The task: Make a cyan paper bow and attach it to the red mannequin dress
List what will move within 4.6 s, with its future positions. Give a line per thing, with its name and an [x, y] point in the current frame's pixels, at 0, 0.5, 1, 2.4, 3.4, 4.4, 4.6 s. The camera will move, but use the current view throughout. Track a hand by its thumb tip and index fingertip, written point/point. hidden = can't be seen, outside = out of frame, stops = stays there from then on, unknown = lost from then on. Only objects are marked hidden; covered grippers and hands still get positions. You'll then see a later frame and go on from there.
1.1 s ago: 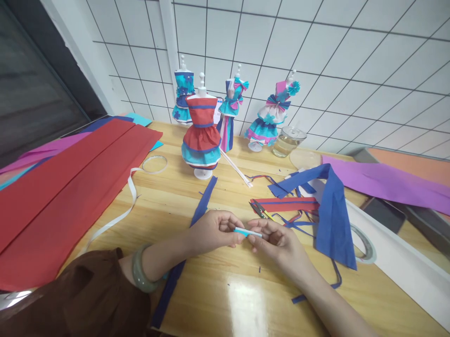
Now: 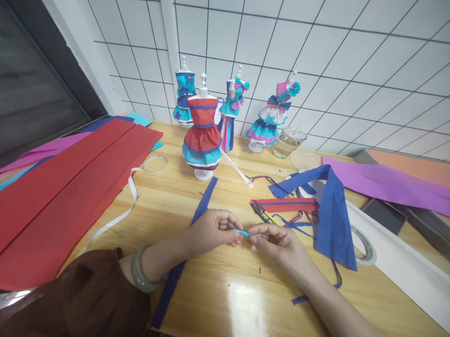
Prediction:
right hand: [250, 237]/[247, 235] [252, 236]/[248, 237] [252, 237]/[247, 237] [253, 232]/[255, 226] [251, 238]/[251, 232] [251, 239]/[245, 234] [250, 240]/[241, 229]

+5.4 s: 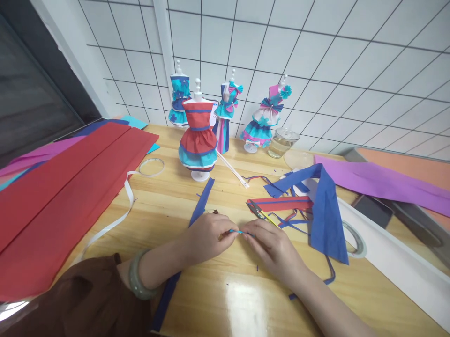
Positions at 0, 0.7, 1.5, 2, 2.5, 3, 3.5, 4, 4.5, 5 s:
small folded cyan paper piece: [238, 232] [247, 220] [238, 235] [245, 231] [257, 248] [257, 252] [245, 230] [243, 232] stops
left hand: [234, 233]/[237, 238] [231, 221]/[237, 208] [235, 232]/[243, 220] [230, 223]/[240, 214] [240, 243]/[249, 243] [241, 249]/[247, 251] [233, 229]/[237, 235] [237, 231]/[240, 233] [238, 231]/[243, 233] [239, 233]/[243, 237]
right hand: [248, 236]/[237, 233] [254, 225]/[249, 229] [240, 236]/[241, 246] [247, 233]/[249, 241] [251, 243]/[252, 247] [251, 247]/[251, 251] [245, 238]/[241, 223] [248, 234]/[243, 239] [250, 235]/[244, 238] [251, 240]/[244, 238]

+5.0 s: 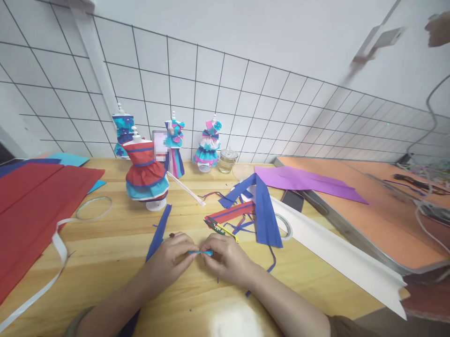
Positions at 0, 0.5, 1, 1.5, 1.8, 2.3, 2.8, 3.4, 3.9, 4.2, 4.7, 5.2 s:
small folded cyan paper piece: [201, 252] [200, 253] [197, 250] [197, 246] [195, 237] [196, 236] [196, 239] [197, 240] [196, 239] [197, 239] [196, 239] [194, 233]
large dark blue paper piece: [264, 210] [264, 210] [264, 210] [261, 210] [227, 221] [175, 227] stops
roll of white double-sided tape: [281, 227] [281, 227] [281, 227] [281, 227] [281, 227] [281, 227] [281, 227] [286, 230] [264, 213] [265, 214] [251, 211] [231, 208]
left hand: [195, 253]/[200, 256] [195, 254]/[197, 258] [190, 252]/[194, 255] [189, 248]/[193, 250] [189, 242]/[189, 246] [190, 241]/[191, 245] [189, 243]/[193, 244] [188, 243]/[193, 244] [188, 243]/[192, 244] [188, 243]/[192, 244] [188, 243]/[192, 245] [188, 240]/[191, 238]
right hand: [207, 256]/[200, 257] [207, 257]/[200, 257] [217, 232]/[214, 227] [264, 208]/[266, 199] [231, 215]/[230, 202] [225, 220]/[224, 221] [225, 220]/[225, 240] [256, 212]/[257, 209] [260, 214]/[265, 212] [269, 216]/[270, 208] [268, 215]/[271, 209] [239, 215]/[244, 197]

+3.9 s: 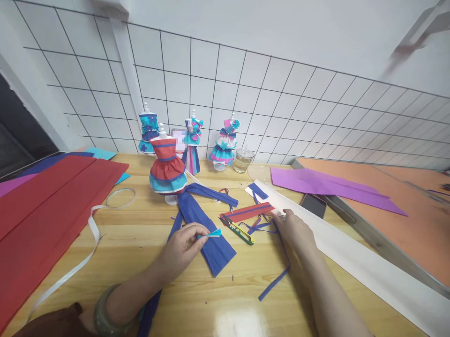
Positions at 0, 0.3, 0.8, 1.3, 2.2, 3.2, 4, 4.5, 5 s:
roll of white double-sided tape: [282, 215] [282, 216] [269, 212] [249, 206] [213, 243] [211, 223] [209, 232] stops
right hand: [277, 216]/[283, 214] [288, 219]/[289, 211] [287, 218]/[289, 211] [257, 214]/[263, 197] [224, 251]/[220, 240] [230, 241]/[224, 241] [225, 253]/[219, 241] [224, 268]/[210, 263] [223, 270]/[207, 264]

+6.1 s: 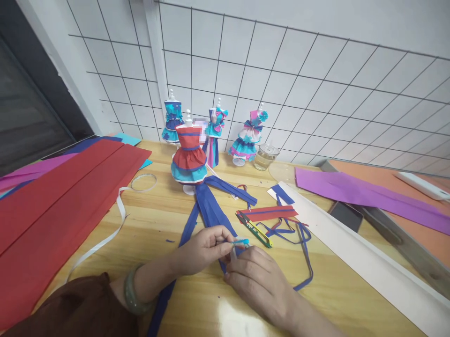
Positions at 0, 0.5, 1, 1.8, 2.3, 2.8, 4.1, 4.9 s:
small folded cyan paper piece: [240, 242] [226, 217] [229, 222] [225, 217] [226, 217] [228, 218] [214, 219] [226, 222]
large dark blue paper piece: [211, 210] [211, 210] [211, 210] [211, 210] [211, 210] [211, 210] [187, 209] [185, 215]
roll of white double-sided tape: [235, 253] [246, 264] [240, 261] [237, 262] [236, 259] [248, 276] [265, 278] [255, 286]
left hand: [236, 245]/[233, 246] [221, 222]/[223, 227] [228, 227]/[226, 231] [224, 223]/[221, 225] [220, 223]/[219, 224] [220, 225]/[219, 226] [207, 224]/[208, 228] [220, 226]/[221, 231]
right hand: [237, 279]/[222, 279] [243, 236]/[239, 231] [242, 233]/[235, 231] [247, 231]/[231, 228] [236, 237]/[228, 226] [232, 253]/[224, 259] [246, 233]/[246, 244] [232, 246]/[225, 247]

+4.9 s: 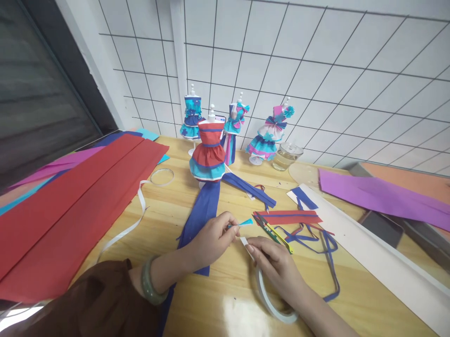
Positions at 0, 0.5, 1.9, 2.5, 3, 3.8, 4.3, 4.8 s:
small folded cyan paper piece: [245, 223] [244, 219] [255, 235] [254, 235] [256, 239] [253, 233] [253, 235] [254, 237]
roll of white double-sided tape: [276, 294] [274, 288] [254, 255] stops
left hand: [239, 227]/[239, 231] [244, 225]/[238, 229] [247, 241]/[248, 242] [246, 241]/[247, 242] [249, 244]/[249, 245] [248, 239]/[246, 240] [247, 240]/[245, 242] [246, 242]/[246, 244]
right hand: [251, 249]/[242, 248] [251, 246]/[243, 242] [255, 237]/[254, 245] [258, 238]/[256, 247] [254, 240]/[254, 246] [259, 238]/[256, 250] [260, 236]/[256, 252] [260, 236]/[257, 253]

